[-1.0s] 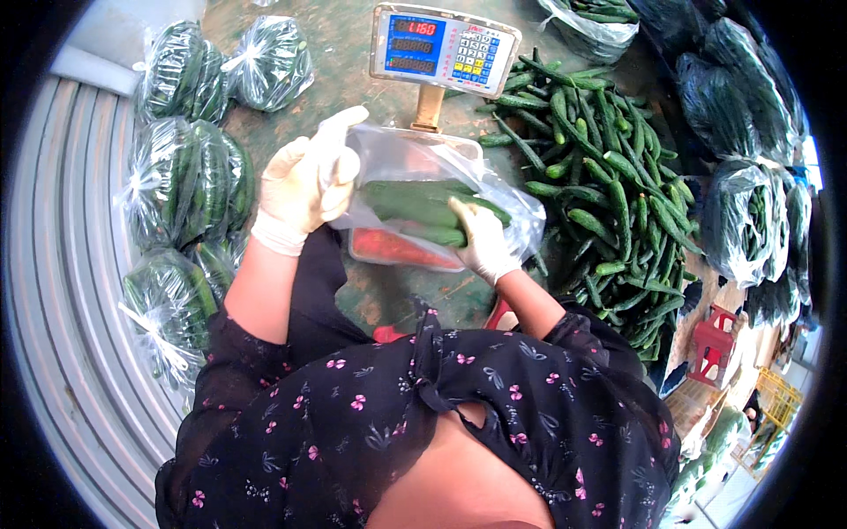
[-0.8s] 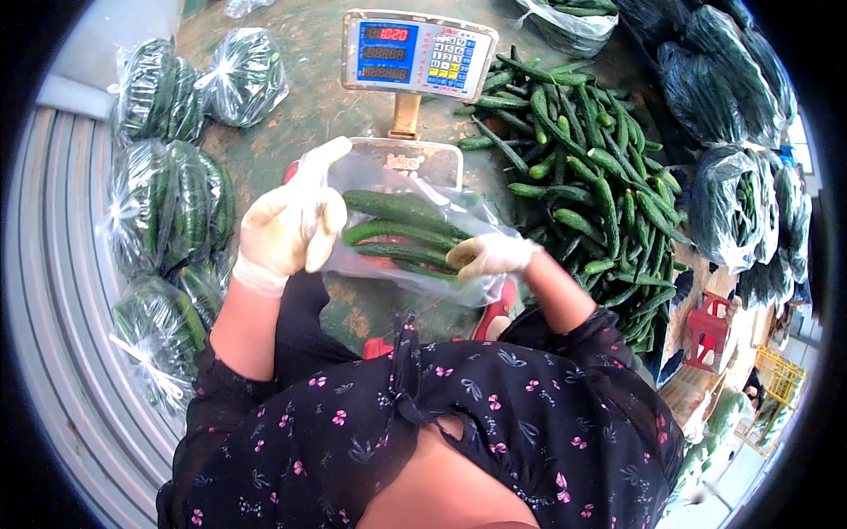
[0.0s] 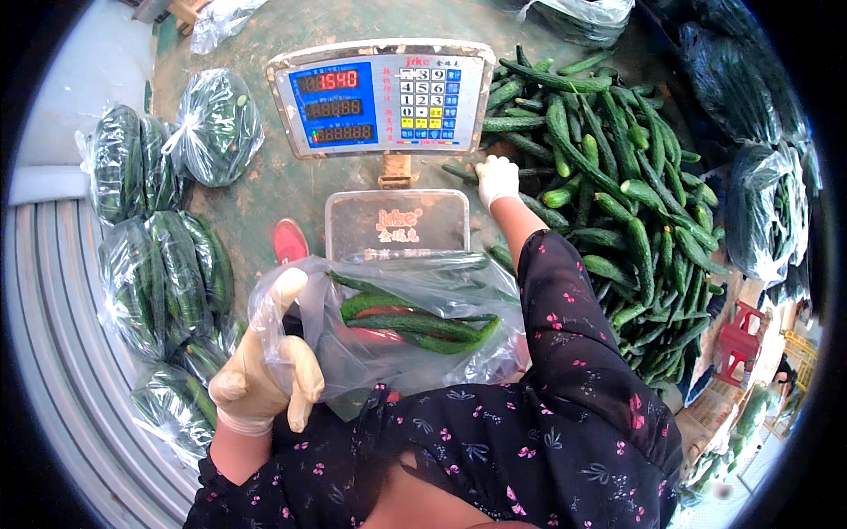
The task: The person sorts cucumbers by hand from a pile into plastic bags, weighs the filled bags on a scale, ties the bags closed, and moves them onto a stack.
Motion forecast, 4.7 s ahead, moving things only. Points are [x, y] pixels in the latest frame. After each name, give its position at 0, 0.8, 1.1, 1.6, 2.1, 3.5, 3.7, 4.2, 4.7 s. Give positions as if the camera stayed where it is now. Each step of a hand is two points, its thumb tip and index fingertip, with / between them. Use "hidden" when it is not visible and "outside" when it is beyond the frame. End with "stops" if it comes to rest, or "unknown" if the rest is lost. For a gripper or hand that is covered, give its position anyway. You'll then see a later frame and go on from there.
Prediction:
clear plastic bag: [397, 321] [399, 377] [400, 390] [422, 382] [438, 361] [374, 383] [417, 330] [457, 359] [451, 358]
bunch of long cucumbers: [496, 172] [666, 298] [525, 513] [423, 317] [404, 330] stops
curved green cucumbers: hidden hidden hidden [625, 337] [619, 246] [395, 277] [425, 271] stops
thick green cucumber: hidden hidden hidden [610, 281] [610, 281] [610, 281] [610, 281] [603, 263] [635, 263]
left hand: [231, 386]/[297, 278] [243, 369]/[296, 257] [249, 352]/[301, 257] [248, 367]/[324, 277] [236, 363]/[311, 255] [222, 347]/[301, 263] [247, 389]/[317, 294] [230, 362]/[295, 257] [239, 349]/[309, 253]
right hand: [484, 172]/[482, 172] [720, 256]/[675, 181] [613, 449]/[568, 341] [458, 359]/[451, 345] [623, 247]/[634, 236] [415, 266]/[419, 219] [525, 308]/[545, 278] [609, 266]/[614, 241] [630, 279]/[633, 257]

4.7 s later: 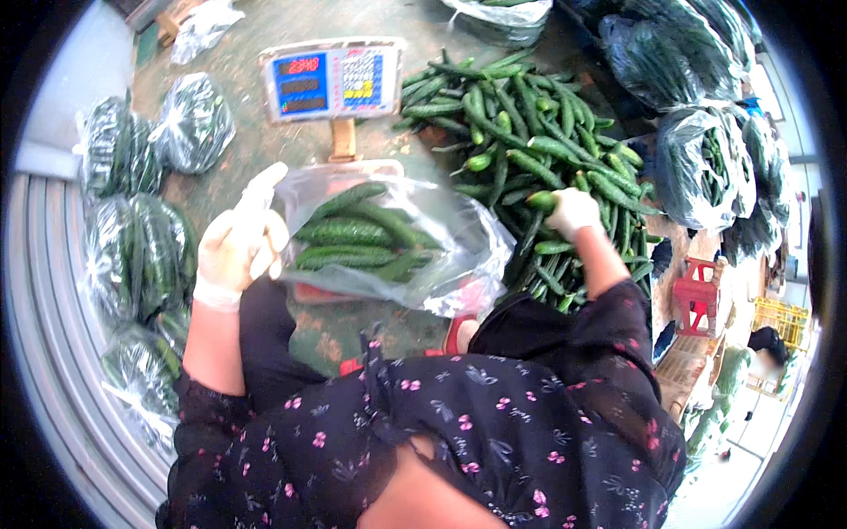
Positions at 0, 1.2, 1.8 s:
clear plastic bag: [384, 241] [376, 262] [373, 235]
thick green cucumber: [553, 202] [374, 284] [374, 284]
slender dark cucumber: [469, 242] [469, 242] [453, 231]
left hand: [227, 204]/[279, 172] [191, 224]/[261, 174] [190, 216]/[256, 170]
right hand: [554, 220]/[554, 203] [502, 216]/[491, 206] [476, 256]/[478, 241]

